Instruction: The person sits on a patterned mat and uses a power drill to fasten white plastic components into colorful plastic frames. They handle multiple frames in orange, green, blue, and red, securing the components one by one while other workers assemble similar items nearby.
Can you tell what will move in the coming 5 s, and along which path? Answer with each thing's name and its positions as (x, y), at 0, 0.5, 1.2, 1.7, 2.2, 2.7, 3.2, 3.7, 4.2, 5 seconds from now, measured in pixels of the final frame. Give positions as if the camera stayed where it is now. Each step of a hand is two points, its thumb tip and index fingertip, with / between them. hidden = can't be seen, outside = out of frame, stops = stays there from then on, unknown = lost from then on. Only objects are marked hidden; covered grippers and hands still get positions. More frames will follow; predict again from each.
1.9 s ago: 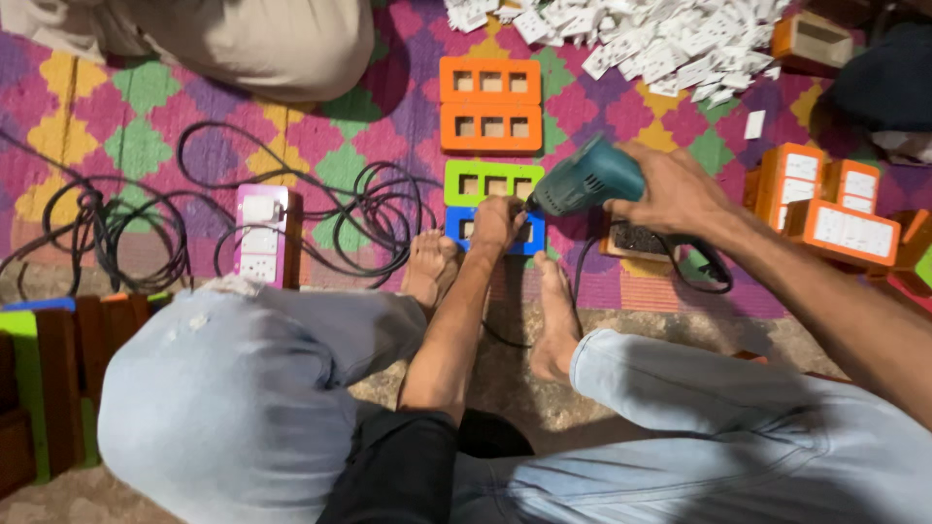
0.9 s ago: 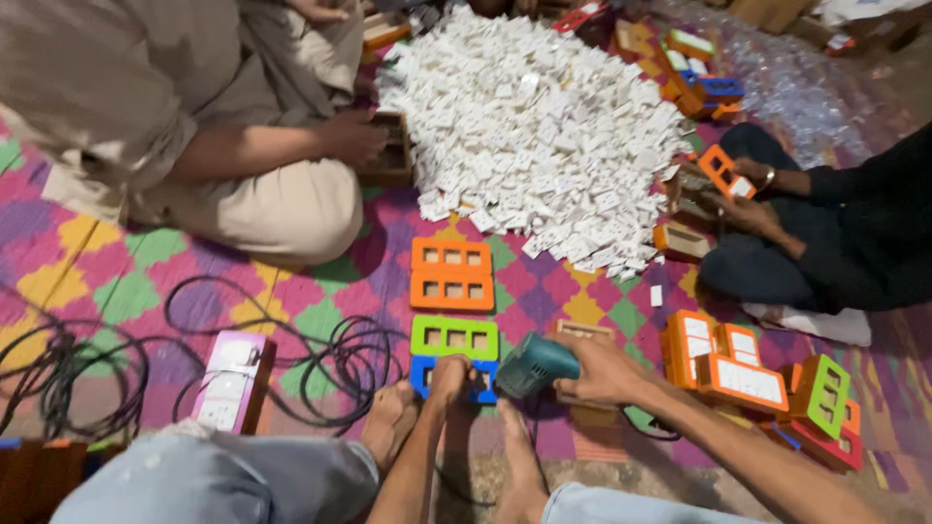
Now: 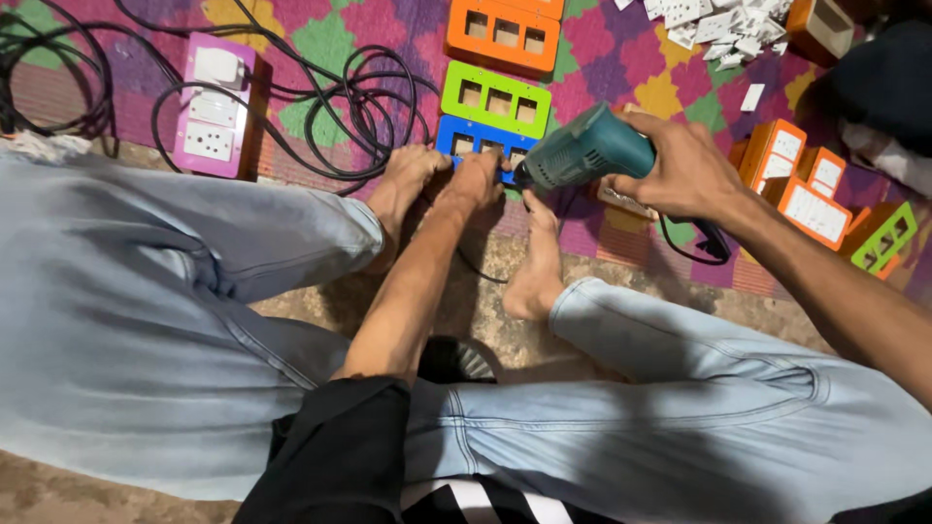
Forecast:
teal power drill: (588, 151) (581, 152) (582, 156) (583, 143) (589, 184) (571, 189) (581, 185) (586, 190) (606, 167) (518, 119)
left hand: (500, 190)/(505, 167) (502, 190)/(511, 164) (504, 189)/(511, 169) (497, 174)/(506, 160) (514, 185)/(512, 174) (522, 163)/(521, 157) (519, 167)/(517, 166) (445, 141)/(453, 120) (430, 169)/(437, 147) (386, 100)/(404, 120)
right hand: (612, 187)/(619, 115) (603, 186)/(600, 114) (606, 192)/(607, 122) (605, 180)/(601, 112) (600, 229)/(582, 151) (588, 209)/(562, 183) (603, 205)/(580, 169) (611, 232)/(580, 169) (627, 215)/(611, 138) (551, 161)/(531, 95)

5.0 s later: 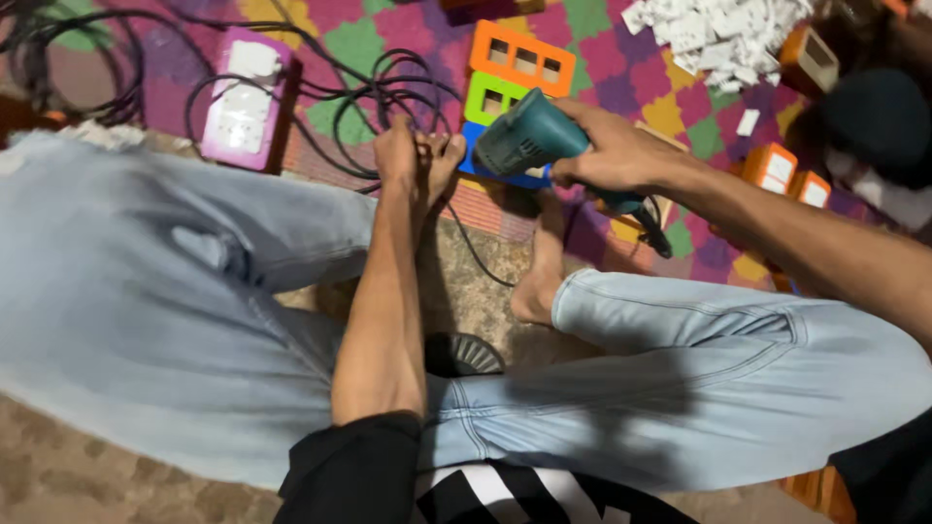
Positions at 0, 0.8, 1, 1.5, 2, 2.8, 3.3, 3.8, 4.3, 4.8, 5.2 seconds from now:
teal power drill: (533, 137) (537, 176) (539, 171) (542, 141) (537, 162) (533, 156) (525, 163) (531, 168) (522, 179) stops
left hand: (401, 115)/(417, 135) (476, 168)/(465, 152) (472, 171)/(457, 154) (469, 155)/(459, 156) (472, 132)/(455, 137) (470, 187)/(459, 159) (475, 192)/(457, 163) (480, 190)/(463, 159) (474, 208)/(457, 173) stops
right hand: (563, 177)/(545, 116) (567, 194)/(557, 131) (564, 194)/(550, 136) (563, 188)/(554, 124) (557, 196)/(534, 144) (556, 187)/(537, 135) (553, 195)/(530, 130) (545, 201)/(536, 137) (543, 215)/(528, 155) (550, 225)/(527, 158) (549, 220)/(529, 156)

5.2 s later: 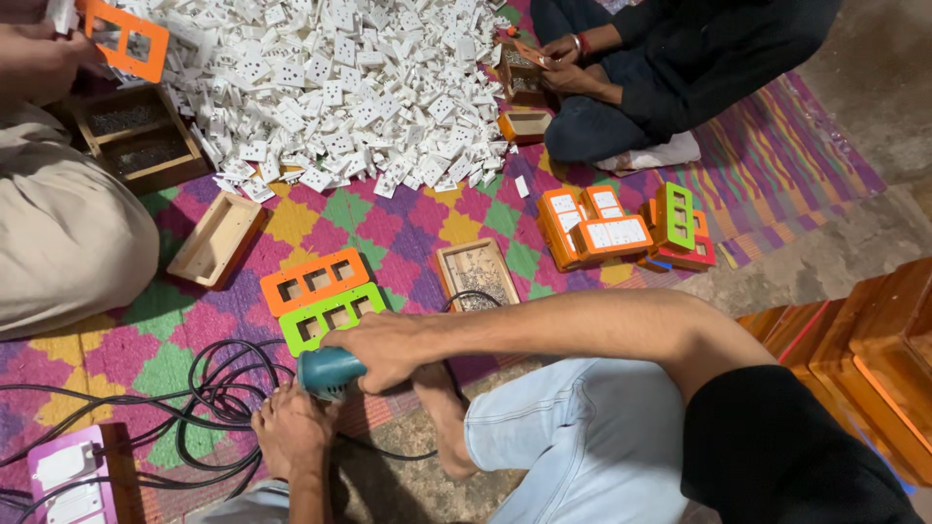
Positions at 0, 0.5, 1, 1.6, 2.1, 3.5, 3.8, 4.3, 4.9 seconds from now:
teal power drill: (331, 371) (322, 348) (324, 310) (328, 318) (319, 320) (339, 315) (330, 310) (328, 318) (321, 316)
left hand: (337, 403)/(300, 380) (337, 396)/(295, 385) (241, 378)/(265, 384) (256, 366)/(279, 372) (313, 363)/(301, 347) (313, 371)/(300, 370) (309, 379)/(297, 382) (312, 362)/(310, 377) (275, 361)/(279, 353)
right hand: (371, 382)/(325, 346) (350, 367)/(320, 326) (354, 325)/(340, 289) (361, 330)/(340, 294) (350, 332)/(328, 291) (362, 332)/(339, 290) (358, 326)/(330, 283) (353, 328)/(320, 286) (351, 329)/(328, 281)

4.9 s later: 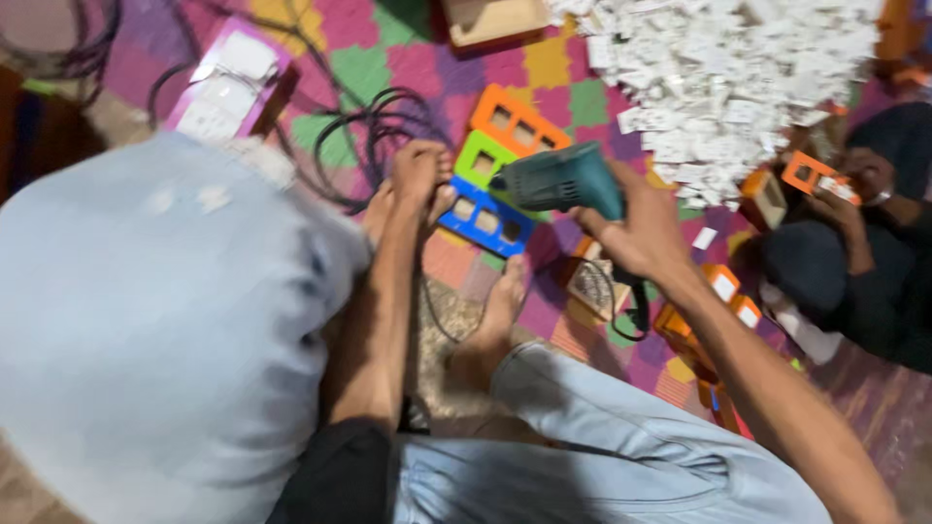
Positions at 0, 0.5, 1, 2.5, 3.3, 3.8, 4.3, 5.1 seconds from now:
teal power drill: (565, 180) (554, 182) (558, 187) (558, 187) (584, 162) (582, 157) (577, 148) (643, 192)
left hand: (433, 150)/(443, 149) (462, 166)/(458, 161) (461, 173)/(458, 166) (483, 202)/(484, 184) (433, 146)/(444, 155) (450, 158)/(458, 165) (472, 155)/(469, 145) (484, 154)/(479, 157)
right hand: (578, 218)/(601, 163) (572, 220)/(588, 163) (576, 222)/(597, 168) (571, 220)/(593, 167) (591, 195)/(615, 142) (590, 190)/(613, 142) (583, 173)/(604, 124) (646, 214)/(672, 185)

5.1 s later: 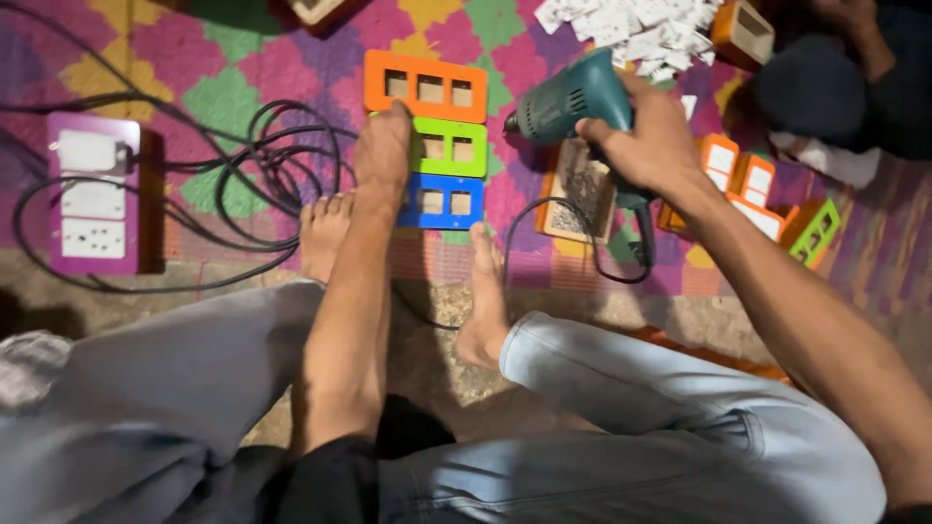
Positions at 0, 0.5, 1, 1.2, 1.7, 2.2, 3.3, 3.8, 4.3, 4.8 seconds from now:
teal power drill: (575, 102) (581, 133) (580, 139) (582, 140) (577, 139) (588, 132) (563, 130) (567, 143) (568, 136) (572, 128)
orange three-slot frame box: (425, 89) (425, 89) (425, 89) (425, 89) (425, 89) (425, 89) (425, 89) (440, 51) (444, 7) (424, 30)
green three-slot frame box: (430, 147) (430, 147) (430, 147) (430, 147) (430, 147) (430, 147) (411, 142) (433, 114) (433, 72) (440, 89)
blue three-slot frame box: (433, 202) (433, 202) (433, 202) (433, 202) (433, 202) (433, 202) (411, 200) (431, 171) (434, 133) (435, 145)
left hand: (401, 118)/(399, 121) (379, 118)/(372, 131) (414, 126)/(402, 143) (508, 204)/(497, 217) (541, 245)/(550, 257) (539, 228)/(551, 219) (435, 206)/(436, 160) (425, 182)/(452, 134) (424, 155)/(449, 74) outside
right hand: (585, 128)/(607, 79) (585, 155)/(604, 108) (587, 165)/(608, 121) (584, 165)/(603, 120) (581, 165)/(596, 123) (588, 158)/(600, 117) (572, 158)/(588, 108) (578, 176)/(589, 116) (579, 173)/(585, 111) (582, 162)/(593, 107)

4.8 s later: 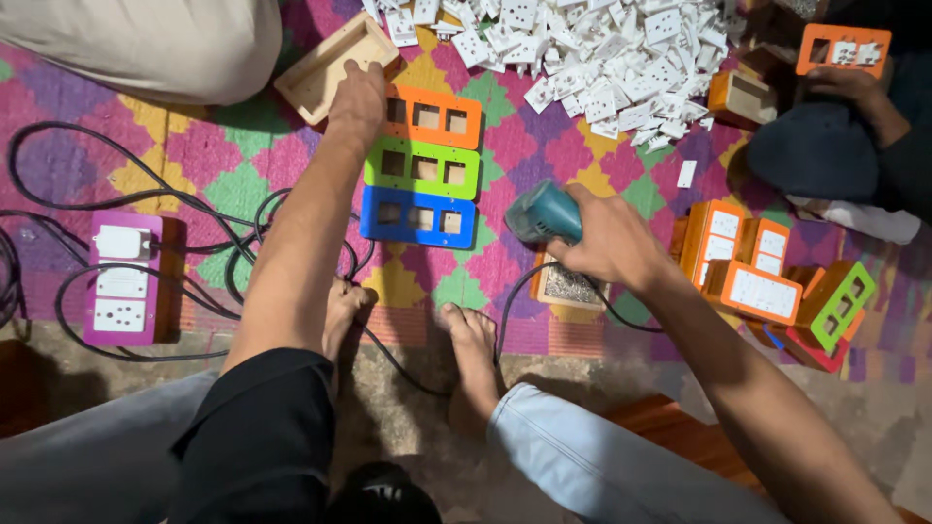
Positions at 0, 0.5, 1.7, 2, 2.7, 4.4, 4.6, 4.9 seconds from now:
teal power drill: (545, 214) (546, 211) (532, 230) (558, 216) (571, 204) hidden (573, 217) (553, 242)
orange three-slot frame box: (424, 116) (428, 121) (364, 174) (388, 168) (390, 171) (346, 481) stops
left hand: (373, 86)/(372, 73) (380, 114)/(378, 84) (323, 167)/(320, 145) (398, 207)/(381, 191) (384, 223)/(355, 211) (416, 430)/(403, 387) (452, 383)/(439, 355) (505, 384)/(492, 359)
right hand: (554, 247)/(566, 192) (555, 243)/(570, 187) (545, 271)/(553, 230) (554, 257)/(560, 227) (580, 240)/(596, 197) unknown

